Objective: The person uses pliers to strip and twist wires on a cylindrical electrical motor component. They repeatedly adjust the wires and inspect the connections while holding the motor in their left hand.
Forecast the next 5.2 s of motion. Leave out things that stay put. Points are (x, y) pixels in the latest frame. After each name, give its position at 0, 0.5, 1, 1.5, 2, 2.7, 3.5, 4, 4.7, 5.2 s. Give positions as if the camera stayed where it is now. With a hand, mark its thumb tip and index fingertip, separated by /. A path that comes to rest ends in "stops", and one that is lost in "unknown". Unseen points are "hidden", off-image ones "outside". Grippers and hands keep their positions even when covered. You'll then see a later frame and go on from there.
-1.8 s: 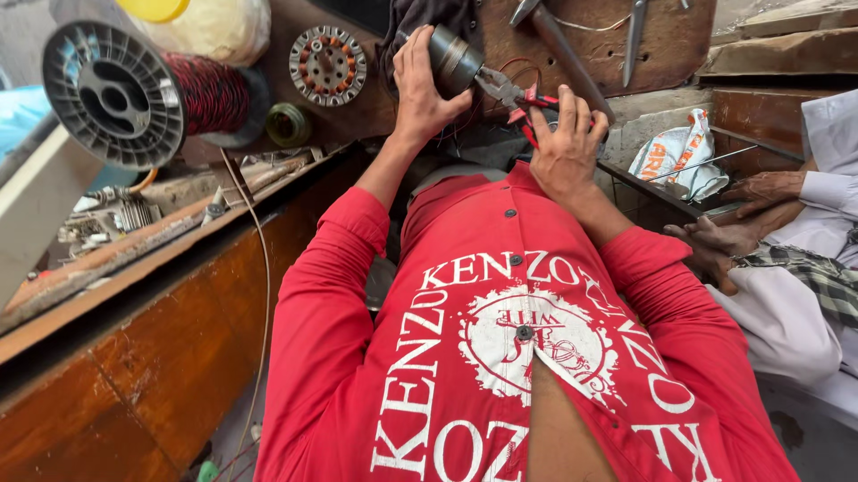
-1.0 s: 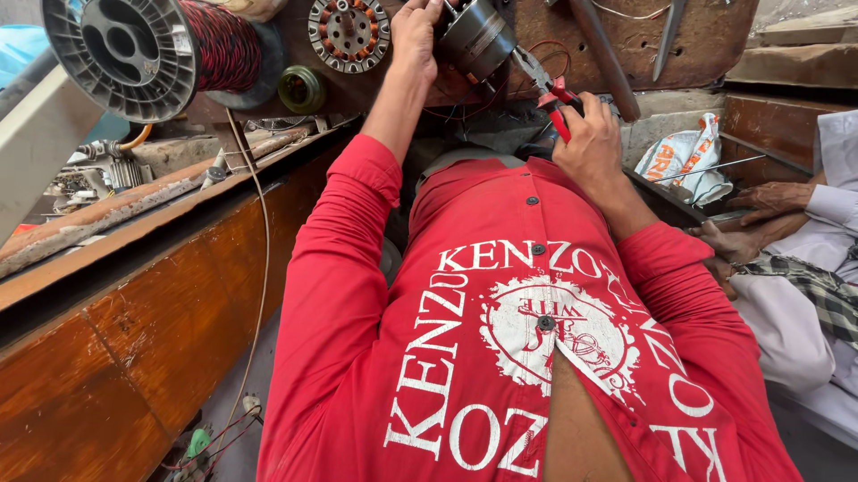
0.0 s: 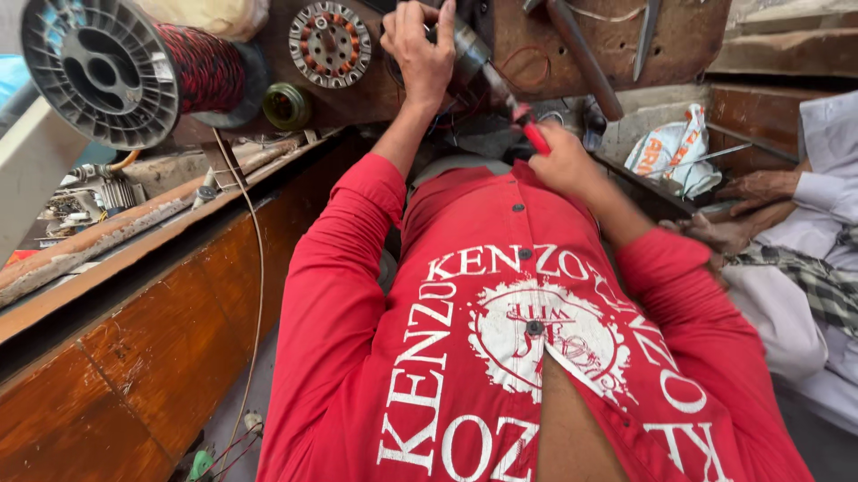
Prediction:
cylindrical metal motor with wires: (465, 52) (433, 58) (432, 55) hidden hidden (433, 52) (430, 44) (432, 51) (430, 49) (437, 44)
red-handled pliers: (520, 112) (508, 110) (506, 104) (512, 89) (507, 101) (502, 111) (502, 98) (504, 101) (502, 101) (530, 100)
left hand: (450, 2)/(433, 11) outside outside/(368, 7) unknown
right hand: (535, 160)/(520, 133) (524, 150)/(515, 114) (522, 144)/(514, 110) (530, 125)/(519, 97) (539, 143)/(509, 128) (528, 152)/(501, 137) (518, 134)/(510, 112) (520, 137)/(508, 117) (518, 136)/(510, 115) (538, 141)/(528, 107)

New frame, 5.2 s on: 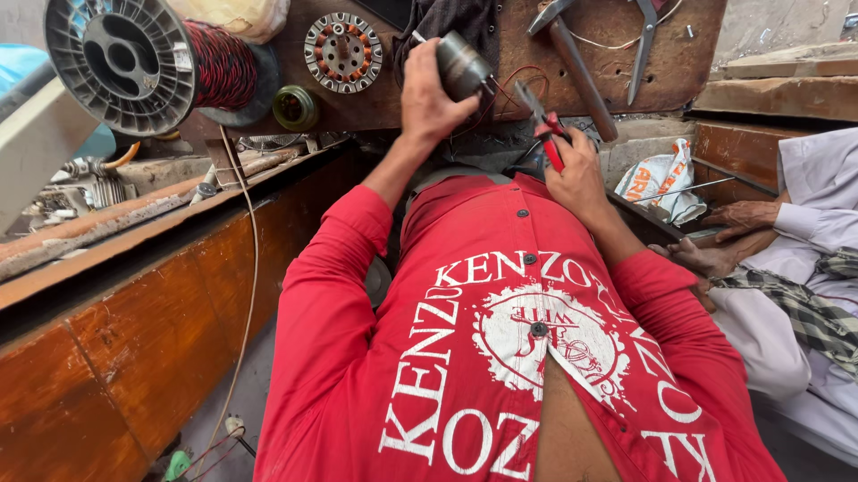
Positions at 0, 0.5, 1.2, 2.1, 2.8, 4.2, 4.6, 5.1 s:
cylindrical metal motor with wires: (461, 67) (382, 109) (395, 138) (405, 136) (422, 28) (426, 76) (422, 67) (395, 41)
red-handled pliers: (546, 126) (538, 104) (527, 72) (527, 72) (527, 72) (527, 72) (525, 62) (535, 95)
left hand: (472, 95)/(434, 37) (318, 91)/(433, 74) (324, 109)/(445, 97) (338, 103)/(445, 96) (434, 76)/outside (429, 85)/(407, 47) (410, 64)/(403, 49) (417, 68)/(358, 11)
right hand: (552, 164)/(544, 131) (513, 97)/(518, 73) (472, 137)/(474, 143) (477, 122)/(476, 130) (519, 131)/(511, 126) (461, 70)/(467, 58) (522, 94)/(534, 70) (559, 135)/(550, 97)

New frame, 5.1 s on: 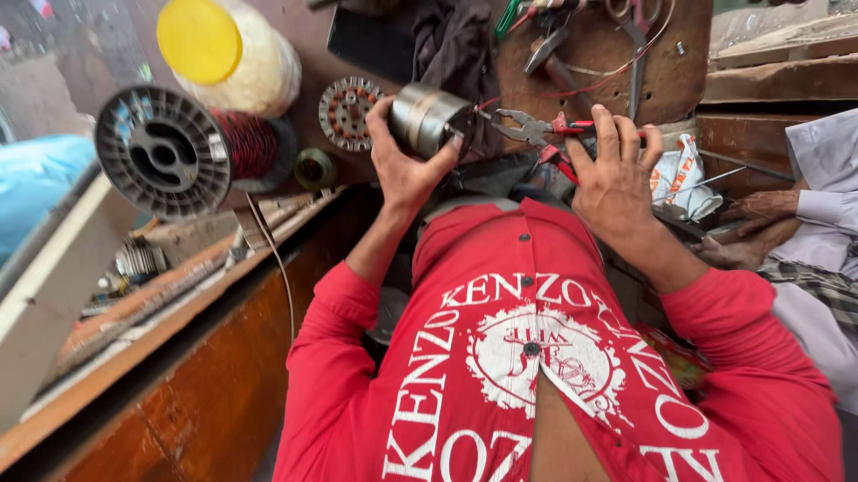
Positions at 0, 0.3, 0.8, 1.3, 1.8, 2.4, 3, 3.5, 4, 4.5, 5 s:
cylindrical metal motor with wires: (432, 122) (441, 123) (437, 124) (440, 126) (430, 112) (436, 101) (436, 95) (434, 142) (464, 159) (475, 162) (479, 160)
red-handled pliers: (554, 138) (550, 139) (545, 138) (541, 152) (537, 158) (518, 157) (514, 168) (543, 112) stops
left hand: (455, 142)/(395, 102) (468, 141)/(403, 99) (466, 142)/(400, 101) (467, 150)/(405, 103) (455, 127)/(395, 95) (464, 114)/(400, 81) (461, 122)/(396, 78) (382, 123)/(456, 110) (412, 127)/(504, 134) (429, 129)/(520, 140) (434, 129)/(531, 142)
right hand: (587, 174)/(573, 142) (581, 158)/(569, 129) (573, 155)/(568, 138) (573, 190)/(550, 168) (572, 184)/(550, 156) (554, 173)/(533, 148) (555, 211)/(518, 190) (526, 149)/(537, 122) (516, 178)/(512, 170) (524, 188)/(529, 177) (529, 187)/(529, 174)

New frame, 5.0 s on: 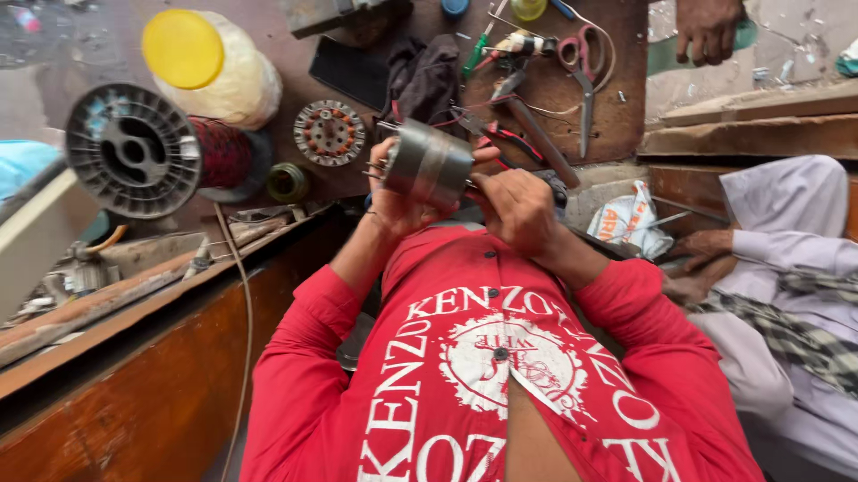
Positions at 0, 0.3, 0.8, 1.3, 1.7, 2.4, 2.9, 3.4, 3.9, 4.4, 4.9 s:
cylindrical metal motor with wires: (428, 165) (421, 173) (422, 174) (409, 147) (427, 138) (433, 100) (424, 100) (436, 166) (446, 164) (441, 165) (417, 160)
red-handled pliers: (493, 135) (493, 135) (493, 135) (510, 162) (502, 171) (523, 186) (470, 159) (484, 167) (504, 181) (496, 185) (501, 152)
left hand: (384, 130)/(477, 150) (383, 134)/(465, 145) (377, 149)/(439, 152) (389, 144)/(413, 131) (408, 131)/(429, 116) (418, 107)/(411, 107) (426, 109)/(403, 103) (443, 173)/(413, 145) (450, 186)/(423, 136) (450, 190)/(421, 137) (372, 142)/(418, 132)
right hand: (476, 196)/(475, 182) (467, 182)/(461, 193) (473, 168)/(475, 184) (515, 191)/(519, 140) (509, 191)/(506, 152) (498, 189)/(526, 147) (481, 195)/(482, 133) (495, 199)/(486, 151) (507, 217)/(498, 160) (493, 208)/(492, 185) (495, 166)/(515, 137)

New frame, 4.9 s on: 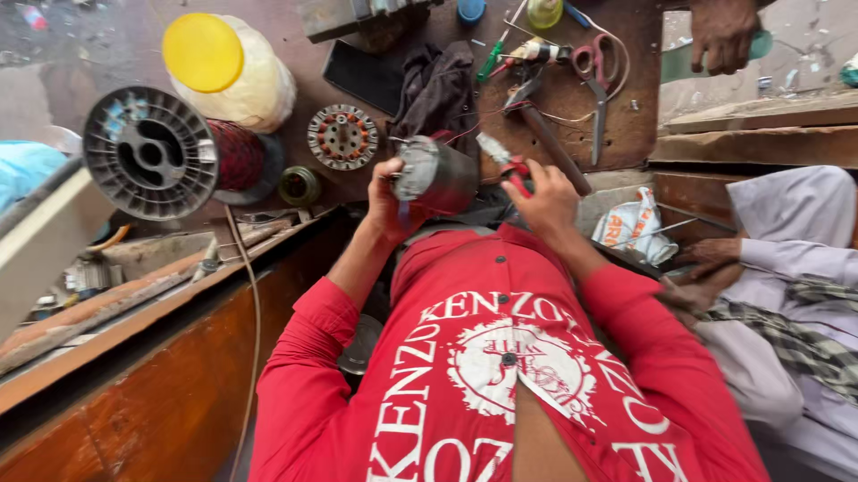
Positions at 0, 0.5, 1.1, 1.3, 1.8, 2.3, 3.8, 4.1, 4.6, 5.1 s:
cylindrical metal motor with wires: (436, 175) (436, 176) (441, 184) (445, 170) (462, 163) (440, 186) (448, 153) (451, 148) (458, 201) (427, 185)
red-handled pliers: (513, 167) (521, 162) (521, 162) (521, 162) (521, 162) (516, 161) (507, 196) (483, 209) (483, 193) (519, 146)
left hand: (394, 158)/(437, 148) (386, 141)/(477, 152) (404, 140)/(471, 155) (400, 147)/(452, 166) (457, 210)/(422, 137) (421, 191)/(436, 164) (431, 159)/(428, 140) (435, 152)/(432, 140) (449, 199)/(446, 177) (433, 188)/(414, 154)
right hand: (507, 180)/(527, 154) (486, 207)/(495, 188) (484, 210)/(477, 206) (483, 204)/(477, 216) (476, 199)/(472, 220) (508, 170)/(513, 160) (516, 217)/(522, 176) (507, 223)/(491, 204) (521, 196)/(483, 173) (512, 163)/(507, 135)

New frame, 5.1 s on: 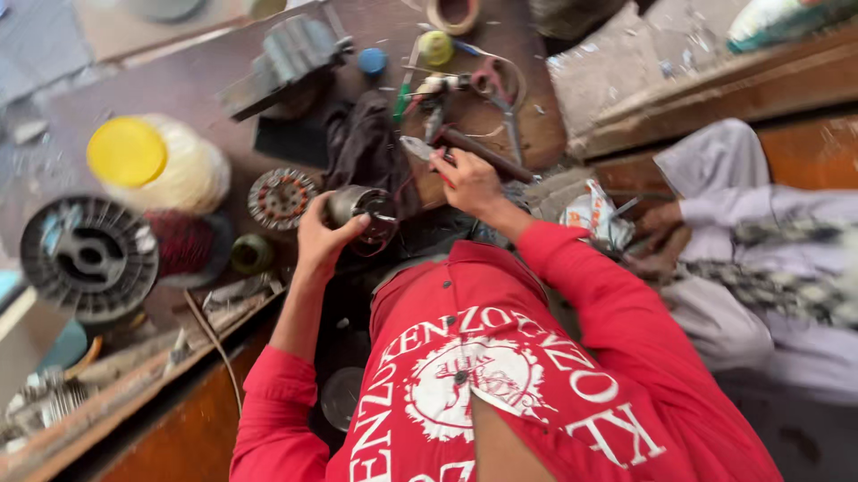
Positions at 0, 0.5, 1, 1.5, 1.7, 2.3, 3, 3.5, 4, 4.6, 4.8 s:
cylindrical metal motor with wires: (362, 218) (370, 176) (388, 173) (398, 179) (415, 199) (403, 185) (364, 123) (373, 159) (379, 163) (388, 164) (385, 171)
red-handled pliers: (438, 159) (452, 157) (452, 157) (452, 157) (452, 157) (452, 157) (450, 165) (470, 133) (446, 209) (460, 214) (483, 218)
left hand: (366, 219)/(343, 191) (395, 189)/(338, 156) (411, 196)/(359, 150) (418, 206)/(373, 155) (413, 234)/(408, 173) (410, 209)/(375, 184) (393, 159)/(326, 97) (393, 186)/(346, 129) (397, 182)/(351, 135) (408, 201)/(410, 197) (408, 214)/(410, 209)
right hand: (442, 180)/(429, 154) (414, 200)/(409, 180) (422, 183)/(420, 193) (431, 198)/(426, 192) (449, 179)/(431, 168) (418, 199)/(408, 154) (463, 194)/(466, 167) (477, 171)/(480, 161) (470, 250)/(461, 217) (469, 251)/(463, 223) (491, 253)/(480, 225)

